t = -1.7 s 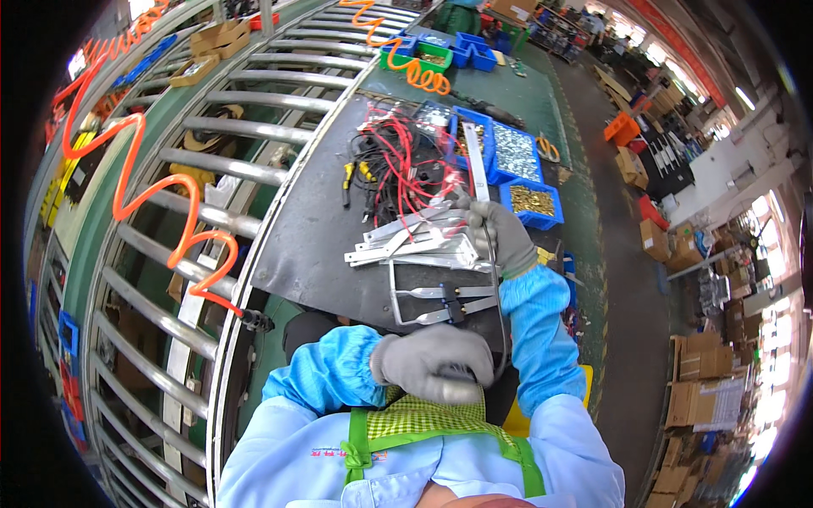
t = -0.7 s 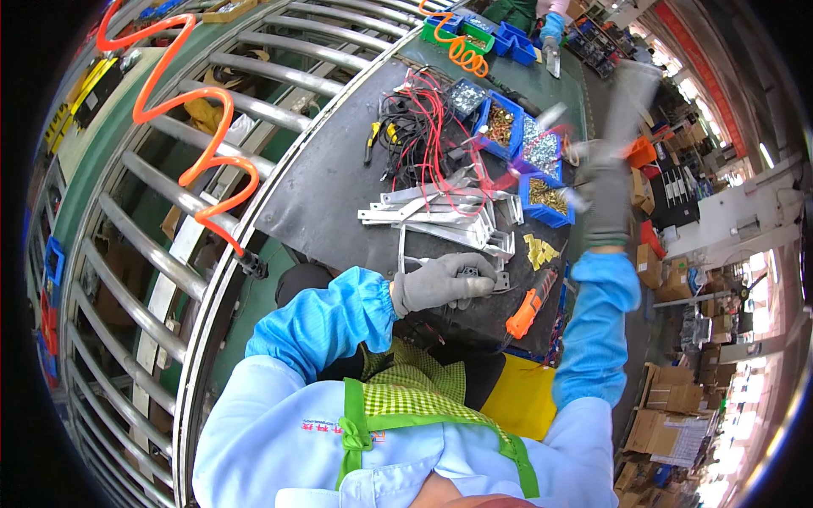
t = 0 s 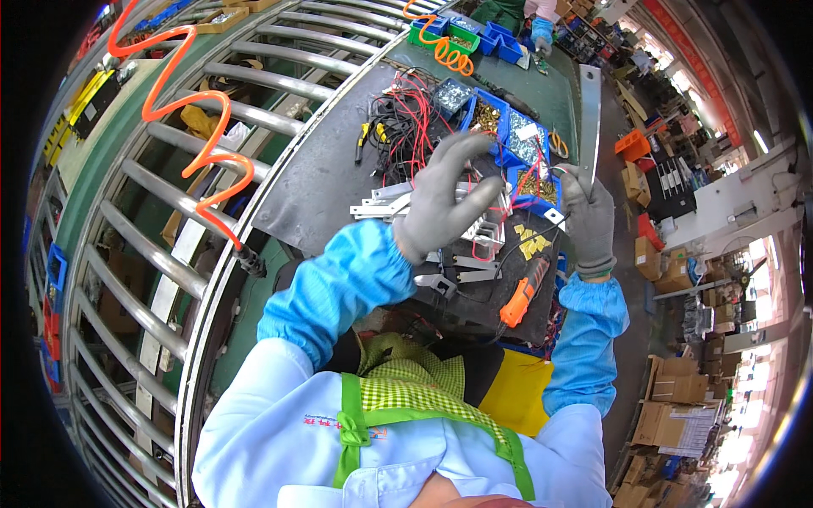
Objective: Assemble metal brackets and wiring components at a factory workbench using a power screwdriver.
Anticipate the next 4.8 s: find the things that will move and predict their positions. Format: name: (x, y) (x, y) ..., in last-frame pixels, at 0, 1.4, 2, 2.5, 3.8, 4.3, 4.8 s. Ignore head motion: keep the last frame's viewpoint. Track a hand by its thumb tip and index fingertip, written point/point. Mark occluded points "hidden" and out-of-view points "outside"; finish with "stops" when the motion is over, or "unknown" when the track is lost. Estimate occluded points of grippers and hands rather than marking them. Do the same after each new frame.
bent metal bracket: (588, 159) (733, 325) (651, 377) (495, 333) (482, 288) (452, 304) (451, 250)
black switch with red and black wires: (502, 171) (467, 383) (452, 309) (471, 270) (479, 296) (450, 307) (448, 257)
left hand: (491, 178)/(491, 143) (487, 366)/(504, 373) (468, 285)/(475, 296) (465, 240)/(495, 252) (488, 307)/(490, 296) (462, 302)/(465, 307) (449, 267)/(454, 241)
right hand: (568, 175)/(559, 171) (719, 320)/(714, 300) (648, 394)/(645, 385) (496, 362)/(483, 360) (471, 320)/(463, 313) (528, 253)/(531, 246) (529, 244)/(533, 236)

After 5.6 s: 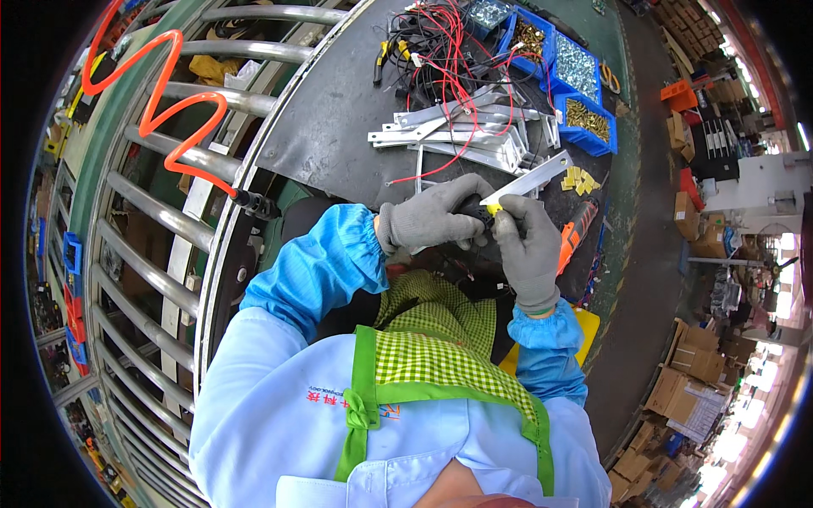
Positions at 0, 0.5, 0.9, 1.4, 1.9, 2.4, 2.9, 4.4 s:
orange power screwdriver: (572, 237) (572, 237) (572, 237) (572, 237) (572, 237) (572, 237) (572, 237) (607, 255)
bent metal bracket: (498, 198) (506, 207) (505, 215) (499, 222) (496, 198) (495, 190) (497, 165) (496, 173)
black switch with red and black wires: (476, 210) (476, 219) (476, 225) (477, 226) (489, 204) (487, 198) (482, 179) (481, 184)
small yellow plastic piece: (493, 208) (489, 216) (491, 223) (489, 223) (489, 206) (489, 189) (489, 172) (485, 181)
left hand: (480, 231)/(490, 207) (477, 237)/(496, 212) (477, 241)/(496, 220) (485, 237)/(498, 221) (493, 216)/(499, 204) (489, 207)/(496, 198) (491, 190)/(491, 171) (487, 194)/(494, 184)
right hand: (502, 218)/(504, 205) (500, 227)/(495, 205) (500, 232)/(494, 213) (502, 235)/(495, 212) (607, 132)/(612, 116) (594, 130)/(595, 129) (520, 188)/(536, 155) (598, 237)/(602, 221)

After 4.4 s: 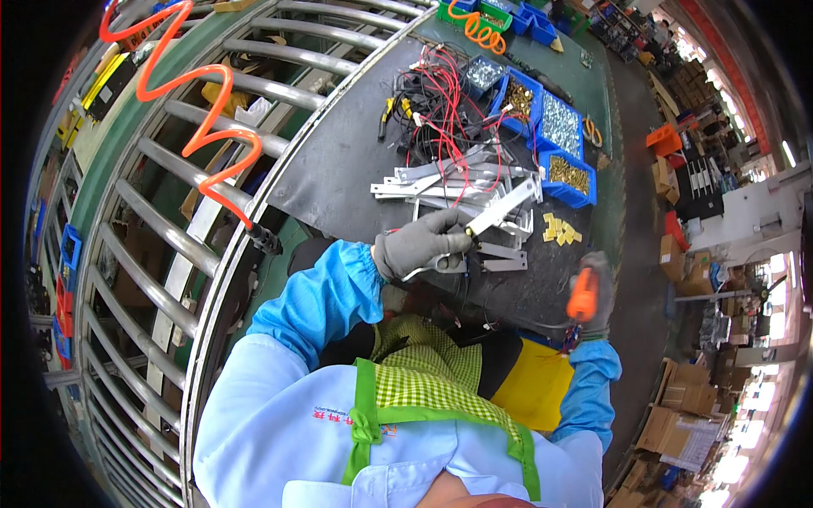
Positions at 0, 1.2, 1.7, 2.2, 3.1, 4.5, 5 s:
orange power screwdriver: (584, 295) (574, 351) (567, 351) (644, 385) (549, 292) stops
bent metal bracket: (480, 224) (482, 234) (483, 249) (501, 246) (483, 255) stops
bent metal bracket: hidden hidden hidden hidden hidden (645, 56) (774, 124)
black switch with red and black wires: (466, 234) (471, 245) (473, 259) (486, 250) hidden (459, 254) (459, 254)
black switch with red and black wires: hidden hidden hidden hidden hidden (515, 122) (498, 163)
small yellow plastic piece: (470, 231) (479, 245) (480, 257) hidden hidden hidden hidden
left hand: (472, 242)/(478, 233) (483, 254)/(482, 244) (486, 266)/(485, 255) (493, 267)/(495, 238) (475, 267)/(477, 233) (480, 199)/(478, 180) (492, 183)/(491, 168)
right hand: (576, 279)/(579, 264) (539, 389)/(635, 318) (524, 374)/(584, 297) (588, 355)/(617, 328) (490, 225)/(483, 204) (625, 54)/(616, 57) (744, 97)/(729, 88)

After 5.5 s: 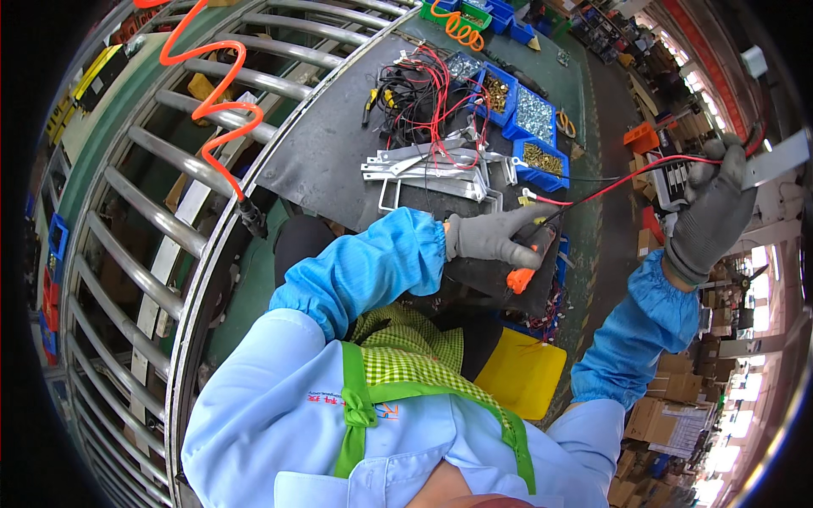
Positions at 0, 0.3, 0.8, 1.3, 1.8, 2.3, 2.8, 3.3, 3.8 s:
bent metal bracket: (757, 169) (744, 306) (595, 279) (487, 256) (471, 254) (472, 272) (465, 235) (450, 218) (443, 219)
black switch with red and black wires: (540, 224) (474, 213) (470, 177) (462, 183) (459, 206) (464, 202) (468, 210) (454, 230) (437, 233)
left hand: (536, 269)/(555, 216) (477, 223)/(492, 205) (461, 188)/(476, 160) (465, 197)/(473, 177) (451, 174)/(481, 183) (462, 197)/(478, 192) (460, 199)/(471, 202) (445, 215)/(466, 224) (434, 223)/(445, 233)
right hand: (735, 147)/(718, 136) (731, 298)/(731, 279) (583, 308)/(565, 292) (489, 280)/(471, 275) (470, 278)/(455, 277) (470, 289)/(461, 307) (463, 276)/(452, 276) (536, 267)/(528, 263) (528, 220)/(528, 211)

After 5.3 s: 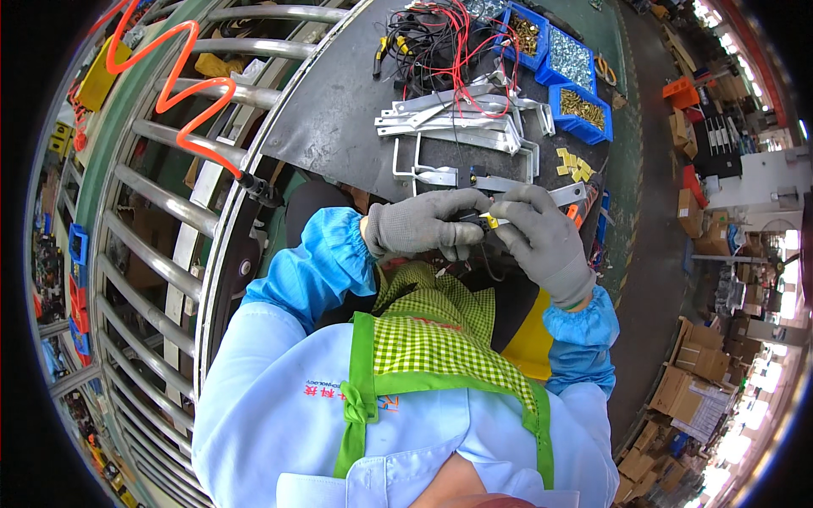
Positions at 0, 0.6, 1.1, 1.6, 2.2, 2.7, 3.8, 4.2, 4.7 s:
orange power screwdriver: (574, 215) (574, 215) (574, 215) (574, 215) (574, 215) (574, 215) (670, 291) (644, 346) (613, 363)
bent metal bracket: (502, 218) (503, 222) (497, 177) (497, 181) (482, 143) (505, 167) (506, 183) (525, 197) (524, 201)
black switch with red and black wires: (474, 224) (483, 227) (487, 188) (485, 193) (475, 154) (488, 181) (490, 193) (508, 206) (507, 209)
small yellow plastic piece: (489, 221) hidden hidden hidden hidden (495, 178) (496, 190) (514, 205) (515, 209)
small brass screw: hidden hidden hidden hidden hidden (498, 187) (498, 193) (517, 208) (520, 214)
left hand: (479, 233)/(493, 217) (490, 233)/(500, 222) (486, 194)/(494, 186) (488, 200)/(495, 190) (479, 164)/(483, 153) (491, 197)/(492, 167) (495, 197)/(496, 191) (518, 213)/(519, 204) (519, 221)/(517, 200)
right hand: (505, 228)/(500, 209) (507, 234)/(502, 216) (602, 116)/(607, 99) (587, 108)/(584, 100) (551, 144)/(551, 134) (495, 200)/(510, 195) (642, 261)/(673, 234) (625, 412)/(702, 327) (558, 404)/(654, 326)

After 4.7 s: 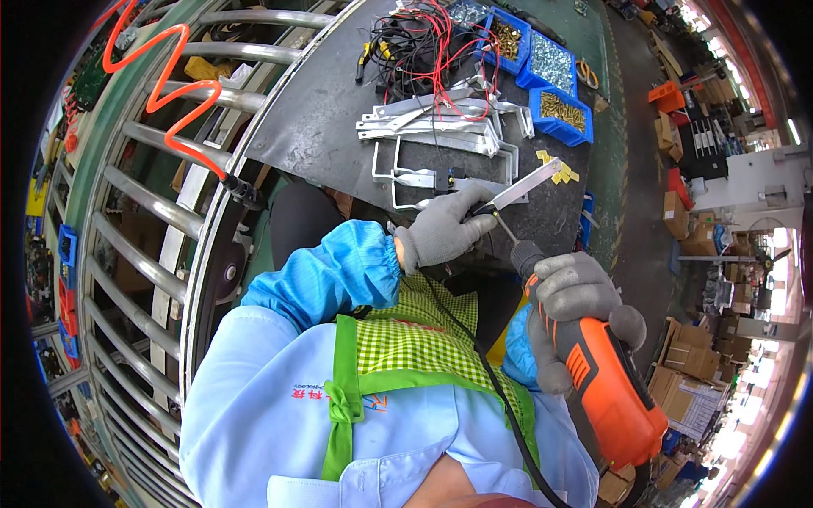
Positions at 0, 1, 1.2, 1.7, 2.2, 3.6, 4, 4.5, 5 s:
orange power screwdriver: (591, 356) (558, 261) (544, 243) (547, 222) stops
bent metal bracket: (500, 201) (477, 172) (480, 160) (479, 187) (487, 187) stops
bent metal bracket: hidden hidden hidden hidden (512, 109) outside (700, 14) (698, 358) (524, 250)
black switch with red and black wires: (485, 210) (458, 176) hidden hidden hidden hidden hidden hidden hidden
black switch with red and black wires: hidden hidden hidden hidden hidden (455, 11) (473, 127) (455, 189) (468, 162)
left hand: (497, 221)/(495, 200) (461, 201)/(467, 167) (463, 182)/(468, 152) (481, 192)/(470, 150) (459, 235)/(480, 181) (477, 173)/(477, 140) (497, 150)/(474, 94) (440, 157)/(466, 194) (471, 146)/(488, 146)
right hand: (536, 398)/(630, 317) (557, 263)/(563, 228) (557, 226)/(541, 213) (483, 132)/(482, 114) (549, 102)/(539, 97) outside (658, 29)/(648, 32) (677, 358)/(680, 333) (518, 290)/(505, 289)

